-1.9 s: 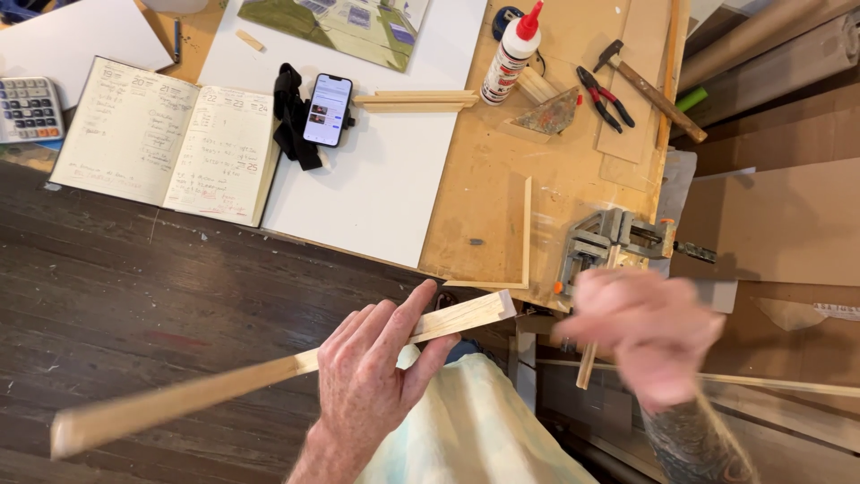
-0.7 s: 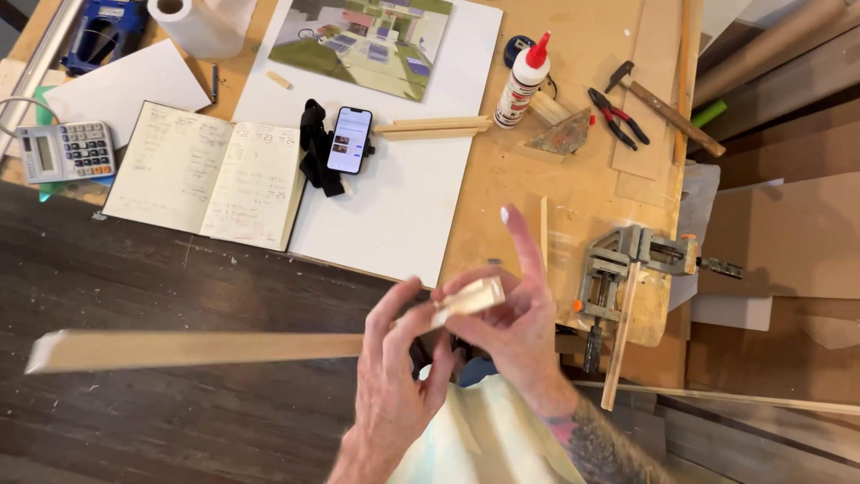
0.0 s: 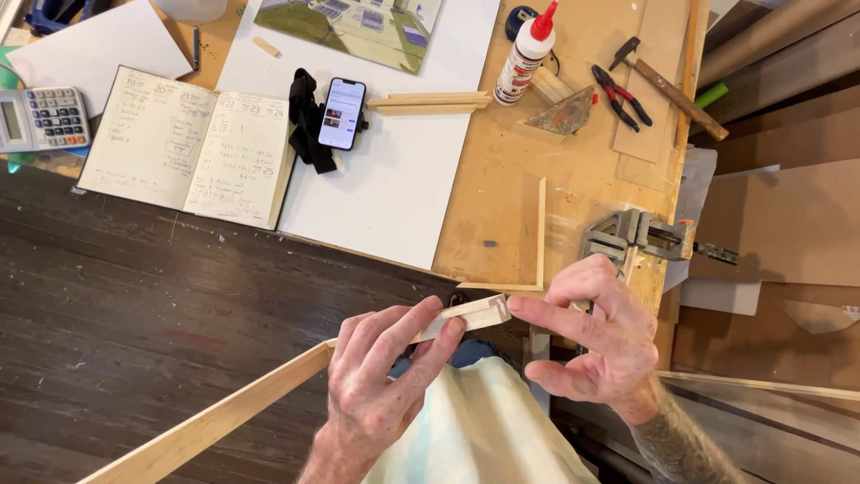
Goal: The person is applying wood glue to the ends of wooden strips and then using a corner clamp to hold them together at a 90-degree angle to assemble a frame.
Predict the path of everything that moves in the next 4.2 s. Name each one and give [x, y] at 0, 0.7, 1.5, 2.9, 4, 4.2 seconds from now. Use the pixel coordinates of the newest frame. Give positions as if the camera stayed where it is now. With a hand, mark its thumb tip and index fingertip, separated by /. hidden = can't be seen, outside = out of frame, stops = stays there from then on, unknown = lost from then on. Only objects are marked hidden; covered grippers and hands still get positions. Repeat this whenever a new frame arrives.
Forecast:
left hand: [425, 335]/[457, 323] [426, 331]/[464, 324] [432, 339]/[465, 331] [434, 351]/[466, 340] [428, 347]/[461, 337] [424, 347]/[460, 338]
right hand: [535, 372]/[520, 302] [564, 389]/[519, 313] [586, 381]/[525, 309] [648, 423]/[525, 323] [637, 428]/[512, 317] [628, 416]/[507, 315]

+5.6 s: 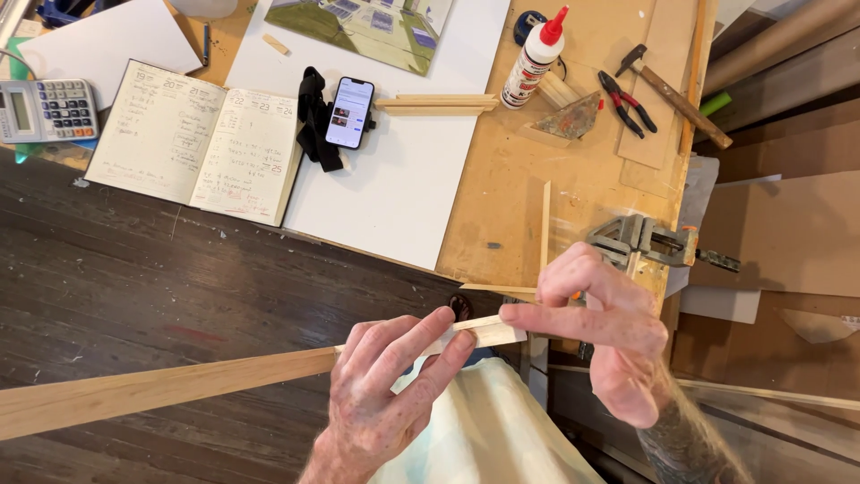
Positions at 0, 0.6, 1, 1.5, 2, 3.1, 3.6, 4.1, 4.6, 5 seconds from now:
L-shaped wooden frame half: [306, 363] [290, 365] [266, 378] [249, 391] [380, 342] [648, 307] [622, 269] [629, 240] [587, 228] [564, 238]
L-shaped wooden frame half: [544, 255] [544, 255] [544, 255] [544, 255] [544, 255] [544, 255] [544, 255] [544, 255] [512, 277] [520, 285]
left hand: [430, 345]/[466, 336] [413, 333]/[420, 311] [367, 346]/[382, 340] [354, 356]/[368, 344] [496, 375]/[522, 368] [627, 238]/[616, 207] [606, 190]/[596, 167] [558, 217]/[543, 206] [529, 304]/[509, 284] [524, 309]/[510, 290]
right hand: [623, 377]/[508, 314] [519, 345]/[508, 314] [422, 313]/[436, 287] [417, 347]/[419, 309] [533, 352]/[532, 370] [716, 311]/[748, 287] [686, 256]/[686, 235] [697, 259]/[698, 229] [641, 252]/[638, 224] [618, 261]/[608, 233]

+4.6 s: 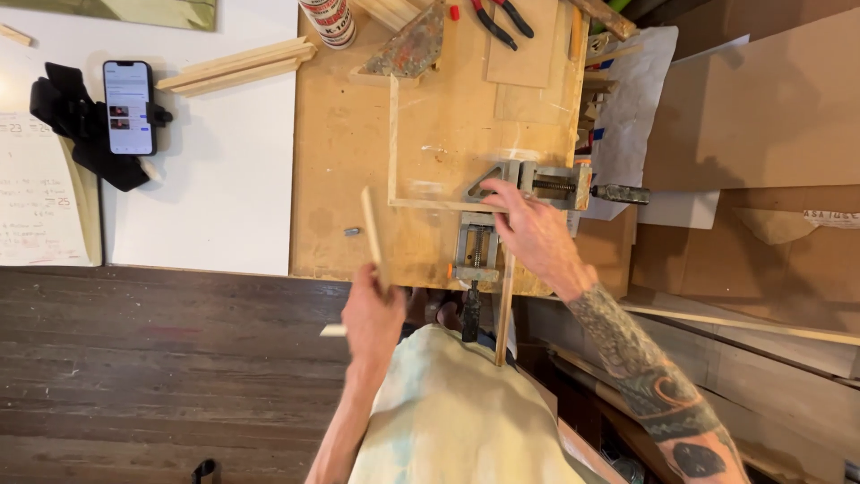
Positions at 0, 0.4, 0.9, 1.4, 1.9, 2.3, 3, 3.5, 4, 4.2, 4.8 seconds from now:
L-shaped wooden frame half: [378, 262] [371, 280] [392, 278] [432, 259] [491, 168] [539, 120] [498, 95] [492, 96] [494, 87] [495, 88] [495, 80]
straight wooden strip: [507, 289] [507, 289] [507, 289] [507, 289] [507, 289] [507, 289] [507, 289] [507, 289] [499, 286] [491, 287] [497, 270]
left hand: [401, 289]/[381, 267] [379, 306]/[363, 287] [393, 306]/[382, 285] [428, 290]/[424, 263] [503, 237]/[521, 235] [468, 179]/[488, 182] [406, 217]/[438, 199] [428, 236]/[443, 218] [509, 304]/[500, 289] [498, 283]/[504, 280] [491, 274]/[511, 249]
right hand: [499, 216]/[483, 187] [492, 222]/[470, 193] [490, 222]/[468, 189] [537, 216]/[549, 186] [624, 256]/[622, 249] [582, 154]/[580, 99] [524, 135]/[552, 98] [513, 134]/[541, 101] [516, 130]/[543, 95] [518, 134]/[545, 98] [525, 125]/[548, 87]

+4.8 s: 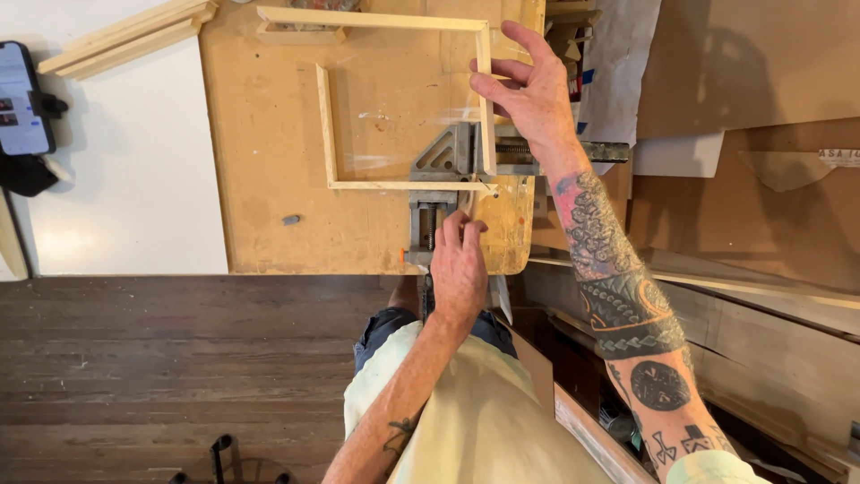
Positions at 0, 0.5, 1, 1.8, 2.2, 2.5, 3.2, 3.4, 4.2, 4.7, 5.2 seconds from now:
L-shaped wooden frame half: [368, 186] [368, 186] [368, 186] [368, 186] [368, 186] [368, 186] [358, 184] [356, 185] stops
L-shaped wooden frame half: [430, 23] [428, 25] [426, 26] [431, 40] [431, 45] stops
straight wooden strip: [465, 249] [469, 273] [462, 279] [459, 276] [460, 270] stops
left hand: [460, 253]/[478, 225] [464, 238]/[473, 212] [469, 231]/[471, 202] [458, 226]/[466, 203] [460, 218]/[471, 200] [460, 212]/[460, 202] [458, 210]/[451, 188] [460, 209]/[447, 189] [451, 210]/[447, 186] [455, 207]/[448, 185] [450, 199]/[451, 182]
right hand: [474, 78]/[501, 25] [474, 80]/[501, 27] [469, 81]/[494, 36] [462, 89]/[486, 51] [462, 92]/[485, 53] [461, 93]/[485, 55] [462, 93]/[482, 54] [462, 93]/[483, 54] [461, 93]/[483, 55] [495, 102]/[511, 70] [467, 247]/[478, 222]

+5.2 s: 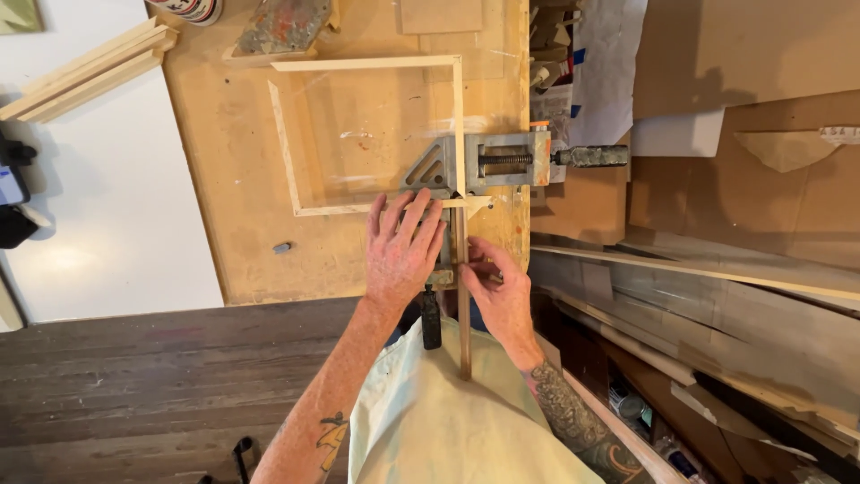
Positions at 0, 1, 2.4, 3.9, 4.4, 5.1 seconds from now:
L-shaped wooden frame half: [336, 210] [336, 208] [318, 210] stops
left hand: [440, 219]/[439, 203] [427, 208]/[440, 201] [410, 207]/[424, 202] [401, 206]/[423, 206] [404, 208]/[426, 206] [415, 204]/[426, 204]
right hand: [461, 267]/[471, 239] [461, 243]/[478, 218] [421, 329]/[429, 314] [421, 331]/[423, 319] [443, 322]/[407, 345] [433, 334]/[413, 328]

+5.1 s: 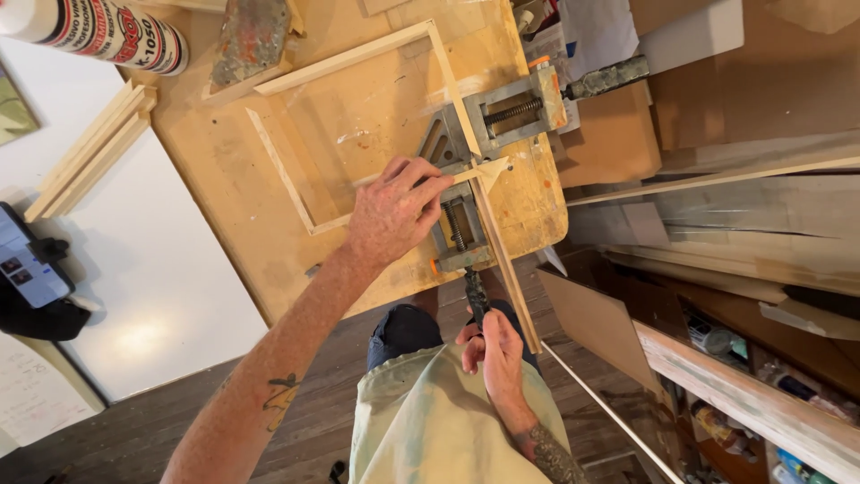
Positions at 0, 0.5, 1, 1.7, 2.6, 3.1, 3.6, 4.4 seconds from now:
L-shaped wooden frame half: [341, 222] [350, 213] [351, 215] [360, 212] [358, 216] [359, 224] [355, 231] [328, 223]
straight wooden strip: [507, 265] [507, 265] [510, 238] [514, 248] [510, 255] stops
left hand: [434, 185]/[446, 181] [467, 183]/[472, 177] [461, 179]/[468, 173] [462, 179]/[472, 175] [466, 187]/[474, 173] [454, 184]/[470, 175] [452, 198]/[469, 178] [416, 204]/[455, 178]
right hand: [490, 316]/[467, 316] [525, 236]/[541, 218] [504, 231]/[513, 212] [507, 227]/[505, 198] [498, 222]/[500, 191] [497, 217]/[503, 182] [486, 342]/[480, 322] [499, 317]/[498, 298]

